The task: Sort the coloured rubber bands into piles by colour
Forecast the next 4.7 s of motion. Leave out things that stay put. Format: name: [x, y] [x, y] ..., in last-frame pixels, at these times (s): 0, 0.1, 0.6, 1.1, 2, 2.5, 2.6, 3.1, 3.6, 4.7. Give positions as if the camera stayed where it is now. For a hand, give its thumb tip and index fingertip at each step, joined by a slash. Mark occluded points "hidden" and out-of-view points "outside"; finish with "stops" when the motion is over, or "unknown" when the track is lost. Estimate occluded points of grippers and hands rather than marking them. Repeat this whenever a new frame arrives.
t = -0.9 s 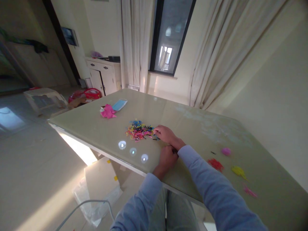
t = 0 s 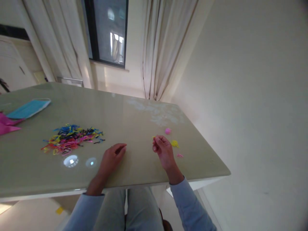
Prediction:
yellow rubber band: [154, 138] [164, 140] [176, 142] hidden hidden hidden hidden hidden hidden hidden
yellow rubber band: hidden hidden hidden hidden hidden hidden hidden [95, 128] [129, 139] [174, 142]
left hand: [125, 147]/[126, 146] [125, 148]/[126, 147] [126, 149]/[126, 148] [125, 149]/[126, 148] [95, 135]/[95, 139] [96, 134]/[94, 138] [95, 133]/[93, 138] [92, 133]/[93, 134] [128, 141]/[128, 145] [173, 139]/[172, 143]
right hand: [156, 138]/[155, 141] [165, 140]/[164, 143] [177, 142]/[177, 145] [161, 148]/[159, 150] [146, 156]/[144, 157] stops

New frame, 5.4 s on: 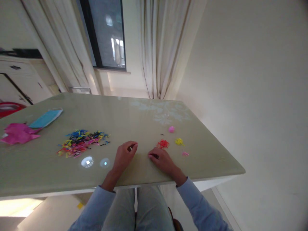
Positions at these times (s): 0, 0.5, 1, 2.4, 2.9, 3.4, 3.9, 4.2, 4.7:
yellow rubber band: hidden hidden [111, 134] [150, 138] [182, 141] hidden hidden hidden hidden
left hand: [137, 144]/[138, 145] [123, 151]/[126, 151] [123, 150]/[126, 150] [121, 148]/[123, 149] [122, 148]/[122, 149] [121, 148]/[121, 149] [120, 149]/[121, 150] [102, 146]/[104, 143] [96, 142]/[99, 144]
right hand: [150, 156]/[148, 157] [124, 142]/[121, 140] [113, 134]/[113, 137] [151, 143]/[152, 144] [184, 142]/[182, 143] [177, 143]/[174, 141] [150, 156]/[148, 157] stops

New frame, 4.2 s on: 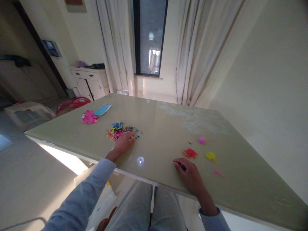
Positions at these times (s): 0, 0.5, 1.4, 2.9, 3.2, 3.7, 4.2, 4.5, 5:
black rubber band: hidden hidden [139, 137] [190, 142] stops
black rubber band: [142, 132] [142, 132] [142, 132] [142, 132] [142, 132] [142, 132] [143, 132] [143, 131] [148, 129]
left hand: [134, 139]/[135, 137] [130, 135]/[131, 137] [140, 139]/[137, 144] [186, 140]/[186, 142] [174, 148]/[174, 150] [158, 154]/[159, 156] [147, 144]/[150, 146] stops
right hand: [176, 163]/[173, 163] [176, 163]/[174, 164] [176, 163]/[174, 163] [174, 163]/[172, 163] [176, 163]/[173, 163] [155, 143]/[153, 144] [144, 132]/[143, 134] [144, 133]/[143, 134] [149, 130]/[150, 133]

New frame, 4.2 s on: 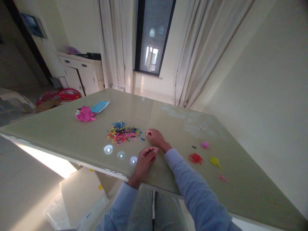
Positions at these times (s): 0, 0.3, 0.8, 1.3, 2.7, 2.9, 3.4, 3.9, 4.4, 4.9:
black rubber band: [146, 134] [147, 133] [154, 132] [172, 140] [198, 147] stops
black rubber band: [143, 139] [143, 139] [143, 139] [143, 139] [143, 139] [143, 139] [143, 139] [143, 139] [144, 139] [168, 138]
left hand: [157, 149]/[157, 151] [156, 149]/[157, 150] [158, 150]/[158, 151] [158, 150]/[157, 150] [157, 151]/[156, 150] [158, 152]/[156, 151] [146, 143]/[147, 142] [138, 137]/[138, 139] [144, 138]/[143, 140] [168, 137]/[165, 138]
right hand: [148, 134]/[146, 136] [148, 135]/[147, 136] [156, 133]/[156, 137] [177, 143]/[176, 145] [186, 153]/[184, 155] [171, 165]/[170, 167] [169, 167]/[168, 169] stops

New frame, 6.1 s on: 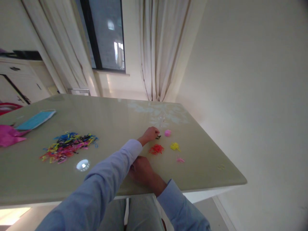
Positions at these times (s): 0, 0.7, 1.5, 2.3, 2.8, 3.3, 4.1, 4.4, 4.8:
blue rubber band: hidden [94, 145] [94, 145] [95, 145] [107, 139] [148, 141] [172, 159] [166, 161] [162, 159]
left hand: [157, 134]/[159, 136] [124, 144]/[128, 143] [119, 161]/[123, 160] [120, 161]/[123, 161] [117, 159]/[121, 160] [116, 158]/[121, 156] stops
right hand: [128, 166]/[128, 165] [128, 165]/[127, 166] [102, 146]/[100, 144] [100, 144]/[99, 147] [109, 140]/[112, 142] [149, 144]/[150, 147] [176, 158]/[177, 162] [169, 160]/[170, 164] [164, 159]/[165, 162]

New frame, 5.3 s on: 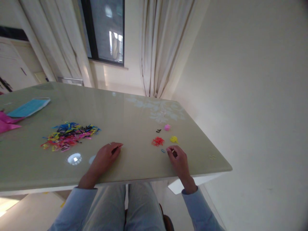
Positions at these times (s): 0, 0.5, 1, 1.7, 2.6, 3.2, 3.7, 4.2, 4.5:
left hand: [120, 147]/[123, 146] [120, 147]/[123, 146] [119, 147]/[123, 146] [119, 147]/[122, 146] [119, 147]/[123, 146] [69, 143]/[75, 139] [64, 148]/[69, 146] unknown
right hand: [167, 148]/[167, 151] [128, 158]/[128, 159] [151, 153]/[150, 152] [167, 151]/[167, 155] [156, 155]/[154, 158] [151, 160]/[150, 162] stops

